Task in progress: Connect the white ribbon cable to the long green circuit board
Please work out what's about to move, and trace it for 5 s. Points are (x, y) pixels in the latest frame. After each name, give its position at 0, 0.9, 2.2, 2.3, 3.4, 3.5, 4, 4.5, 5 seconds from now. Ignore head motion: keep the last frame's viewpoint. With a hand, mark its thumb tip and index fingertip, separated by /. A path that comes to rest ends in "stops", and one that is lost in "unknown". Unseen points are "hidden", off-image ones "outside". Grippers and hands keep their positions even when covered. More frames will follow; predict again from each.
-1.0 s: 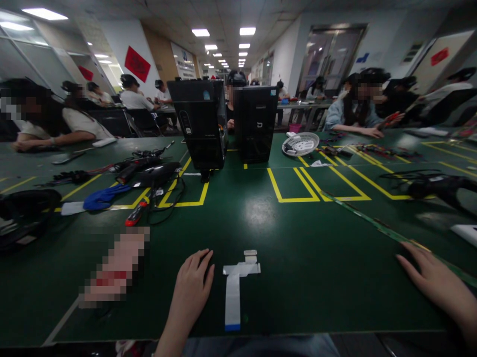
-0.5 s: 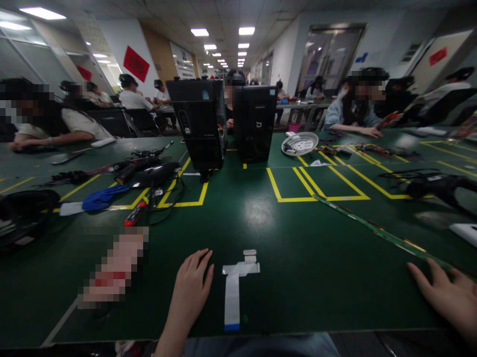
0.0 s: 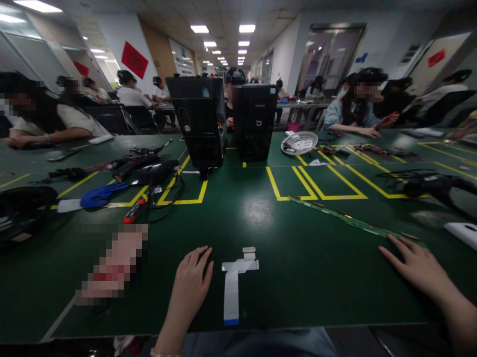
long green circuit board: (352, 221) (245, 233) (234, 236) stops
white ribbon cable: (234, 280) (234, 280) (237, 279) (237, 280) (245, 273) stops
left hand: (210, 262)/(212, 249) (210, 262)/(213, 249) (241, 273)/(244, 259) (249, 275)/(253, 260) (266, 276)/(264, 254) stops
right hand: (379, 246)/(385, 236) (282, 252)/(282, 232) (276, 253)/(267, 239) (276, 255)/(267, 240) (274, 258)/(265, 240) stops

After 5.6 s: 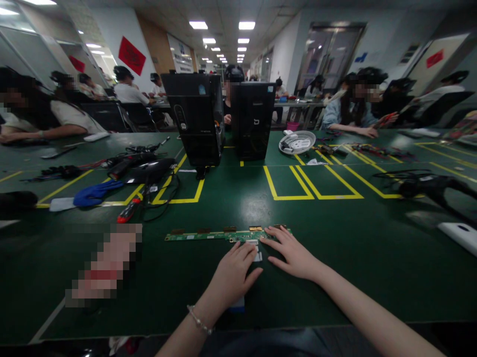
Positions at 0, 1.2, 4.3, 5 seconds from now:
long green circuit board: (228, 235) (228, 236) hidden (395, 218)
left hand: (260, 270)/(261, 251) (206, 265)/(208, 251) stops
right hand: (270, 259)/(260, 240) (264, 268)/(253, 248) unknown

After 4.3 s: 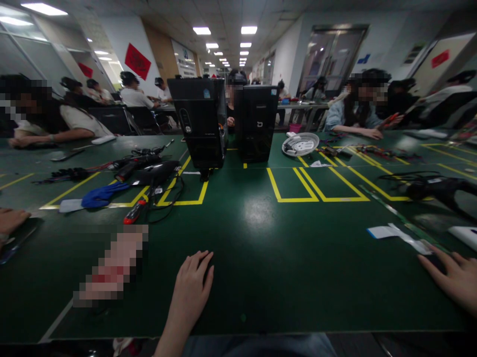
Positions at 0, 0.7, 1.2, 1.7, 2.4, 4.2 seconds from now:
long green circuit board: hidden (405, 221) (405, 221) (405, 221) (405, 221) (397, 228)
white ribbon cable: hidden hidden (403, 249) (389, 251) (238, 283) (238, 281)

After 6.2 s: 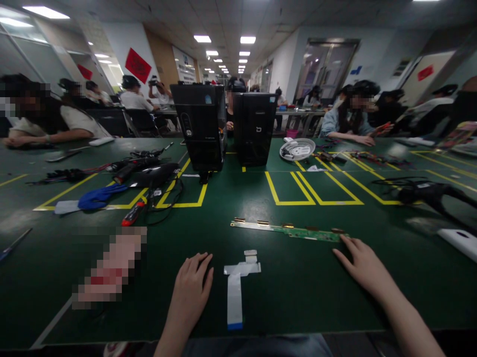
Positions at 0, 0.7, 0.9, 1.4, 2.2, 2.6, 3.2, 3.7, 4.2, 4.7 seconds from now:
long green circuit board: (288, 231) (240, 236) (237, 238) stops
left hand: (210, 269)/(211, 256) (210, 269)/(212, 255) (210, 269)/(213, 255) (209, 269)/(212, 255) (237, 280)/(243, 264) (261, 288)/(259, 264) (267, 287)/(264, 261) (267, 285)/(264, 261) (267, 283)/(262, 261) (264, 286)/(263, 260)
right hand: (335, 250)/(340, 238) (295, 264)/(292, 242) (294, 257)/(290, 236) (279, 244)/(270, 236) (274, 272)/(264, 246) stops

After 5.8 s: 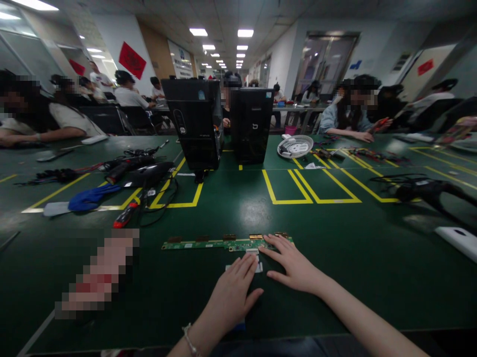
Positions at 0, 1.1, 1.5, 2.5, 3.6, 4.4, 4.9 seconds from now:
long green circuit board: (228, 244) (228, 245) (226, 244) (230, 245) hidden hidden (400, 224)
white ribbon cable: (238, 282) (238, 282) (238, 282) (240, 284) hidden hidden (388, 239)
left hand: (260, 288)/(261, 260) (199, 267)/(203, 254) (196, 272)/(197, 258) stops
right hand: (269, 275)/(259, 248) (268, 269)/(259, 247) (270, 268)/(260, 247) (267, 291)/(254, 260) unknown

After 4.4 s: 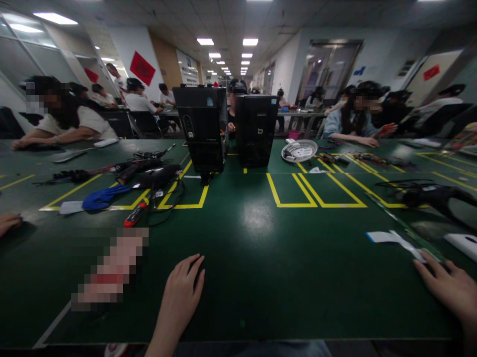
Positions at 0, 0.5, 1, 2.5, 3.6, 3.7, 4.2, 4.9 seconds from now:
long green circuit board: hidden (407, 229) (407, 229) (407, 229) (377, 241) (378, 243) (350, 237) (312, 229)
white ribbon cable: hidden (395, 245) (394, 247) (236, 284) stops

